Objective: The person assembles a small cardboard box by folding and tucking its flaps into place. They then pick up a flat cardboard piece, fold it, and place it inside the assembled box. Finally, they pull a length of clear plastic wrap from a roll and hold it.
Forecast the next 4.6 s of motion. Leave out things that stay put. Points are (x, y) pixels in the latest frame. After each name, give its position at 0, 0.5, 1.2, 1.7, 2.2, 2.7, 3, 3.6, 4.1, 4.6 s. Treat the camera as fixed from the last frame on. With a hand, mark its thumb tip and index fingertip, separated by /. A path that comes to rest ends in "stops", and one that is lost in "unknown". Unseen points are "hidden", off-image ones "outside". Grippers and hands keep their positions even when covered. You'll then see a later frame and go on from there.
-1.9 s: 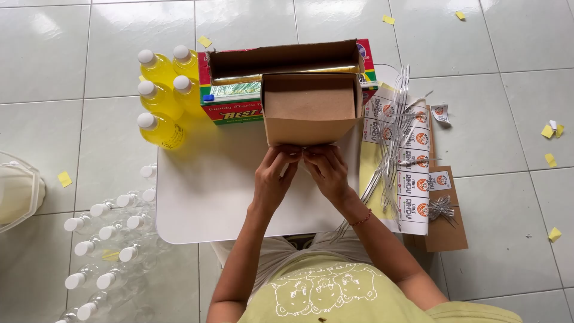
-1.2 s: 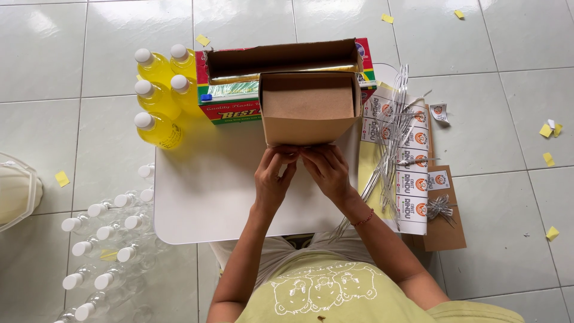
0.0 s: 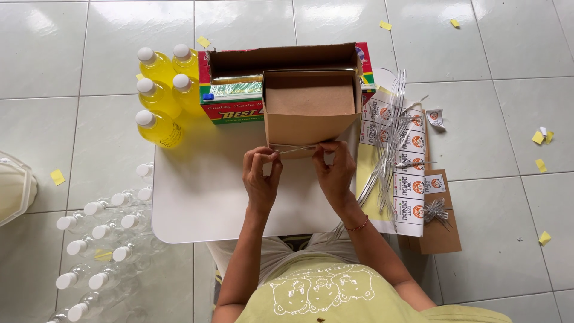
brown gift box with silver bow: (311, 111) (313, 119) (306, 126) (288, 178) (294, 177) (286, 171) (286, 168) (283, 167) (284, 166) (282, 157)
left hand: (278, 155)/(278, 155) (265, 160)/(258, 149) (283, 179)/(275, 154) (259, 202)/(253, 170) (225, 168)/(240, 168) (213, 173)/(214, 161) (237, 174)/(227, 156) (240, 172)/(224, 153) (255, 180)/(232, 161) (239, 158)/(228, 139)
right hand: (319, 146)/(321, 146) (342, 153)/(348, 146) (315, 166)/(341, 125) (306, 197)/(320, 188) (300, 198)/(304, 197) (323, 195)/(329, 175) (344, 157)/(348, 138) (338, 162)/(338, 146) (334, 167)/(335, 150) (331, 140)/(327, 120)

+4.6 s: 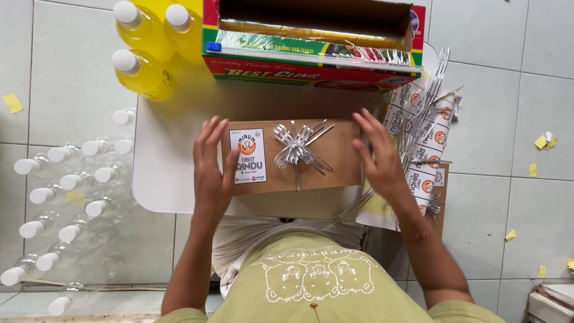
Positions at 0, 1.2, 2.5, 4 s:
left hand: (238, 149)/(226, 121) (262, 126)/(258, 127) (275, 125)/(272, 129) (230, 187)/(219, 163)
right hand: (354, 142)/(354, 114) (327, 123)/(325, 123) (296, 127)/(300, 125) (367, 174)/(382, 143)

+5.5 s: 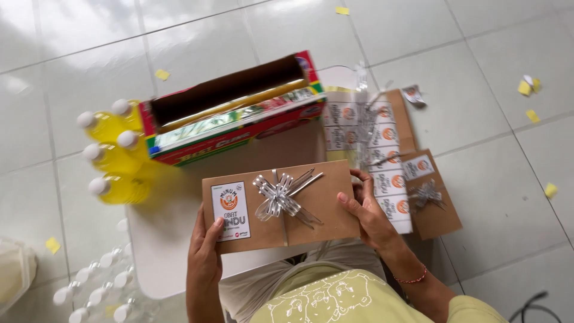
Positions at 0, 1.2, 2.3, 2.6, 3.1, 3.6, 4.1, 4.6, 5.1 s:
brown gift box with silver bow: (280, 205) (443, 202) (436, 193) (440, 190) stops
cardboard box blank with folding flaps: (401, 121) (401, 121) (401, 121) (401, 121) (401, 121) (370, 119) (362, 125) (411, 108) (317, 128)
left hand: (219, 223)/(214, 199) (375, 172)/(381, 155) (362, 176)/(350, 148) (362, 176)/(350, 149) (375, 148)/(375, 124) (366, 122)/(369, 108) (369, 125)/(371, 112) (369, 125)/(373, 112) (330, 149)/(331, 130)
right hand: (342, 197)/(350, 169) (474, 245)/(464, 237) (456, 215)/(467, 231) (463, 213)/(491, 212) (429, 136)/(431, 130) (388, 134)/(401, 134) (386, 141)/(407, 127) (441, 106)/(444, 97) (397, 184)/(409, 167)

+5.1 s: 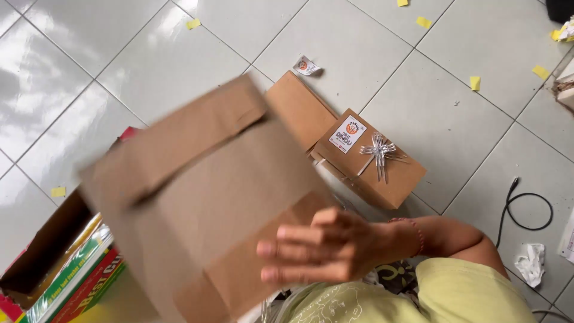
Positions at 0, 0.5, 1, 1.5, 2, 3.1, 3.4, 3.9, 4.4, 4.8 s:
cardboard box blank with folding flaps: (211, 202) (198, 266) stops
flat brown cardboard sleeve: hidden hidden hidden hidden hidden hidden hidden (334, 135) (330, 137) (332, 111)
stack of flat brown cardboard: (299, 109) (299, 109) (299, 109) (299, 109) (301, 116) (295, 112) (295, 111) (293, 112) (289, 115) (285, 113)
right hand: (276, 275)/(262, 272) (273, 254)/(256, 242) (317, 127)/(325, 123) (318, 122)/(327, 104) (319, 122)/(328, 111) (332, 111)/(334, 116) (331, 99)/(337, 104) (334, 117)/(336, 120) (326, 102)/(329, 112) (328, 100)/(331, 101)

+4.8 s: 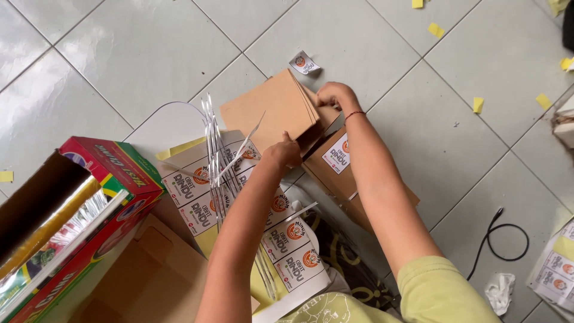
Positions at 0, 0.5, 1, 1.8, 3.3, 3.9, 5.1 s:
cardboard box blank with folding flaps: (154, 276) (154, 276) (154, 276) (154, 276) (201, 279) (207, 274) (207, 262)
flat brown cardboard sleeve: (323, 115) (335, 68) (407, 115) (258, 218) (260, 208) stops
stack of flat brown cardboard: (271, 113) (271, 115) (255, 194) (255, 194) hidden hidden hidden
left hand: (295, 163)/(290, 148) (295, 156)/(295, 150) (252, 97)/(260, 69) outside (148, 309)/(120, 303) (126, 292)/(114, 292) (120, 274)/(122, 270)
right hand: (320, 103)/(323, 103) (355, 60)/(350, 48) (518, 214)/(528, 175) (293, 229)/(284, 204) (174, 291)/(135, 277) (140, 271)/(145, 249) (141, 260)/(138, 254)

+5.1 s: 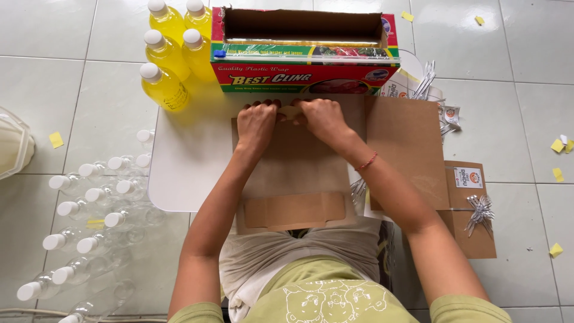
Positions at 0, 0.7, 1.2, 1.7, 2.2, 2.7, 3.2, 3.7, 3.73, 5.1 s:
cardboard box blank with folding flaps: (292, 170) (286, 158) (286, 160) (279, 163) (245, 180) (271, 173) (277, 166) (278, 157) (278, 156) (274, 151)
left hand: (269, 115)/(272, 114) (287, 191)/(287, 152) (279, 212)/(281, 183) (258, 213)/(261, 206) (202, 210)/(208, 202) (204, 165)/(213, 141) (219, 154)/(214, 114) (221, 128)/(223, 124) (221, 128)/(223, 125) (234, 126)/(231, 128)
right hand: (298, 119)/(301, 114) (289, 163)/(292, 138) (296, 205)/(300, 187) (284, 231)/(275, 204) (308, 152)/(299, 136) (339, 176)/(336, 149) (315, 142)/(321, 111) (247, 129)/(238, 103) (248, 128)/(239, 104) (243, 124)/(248, 123)

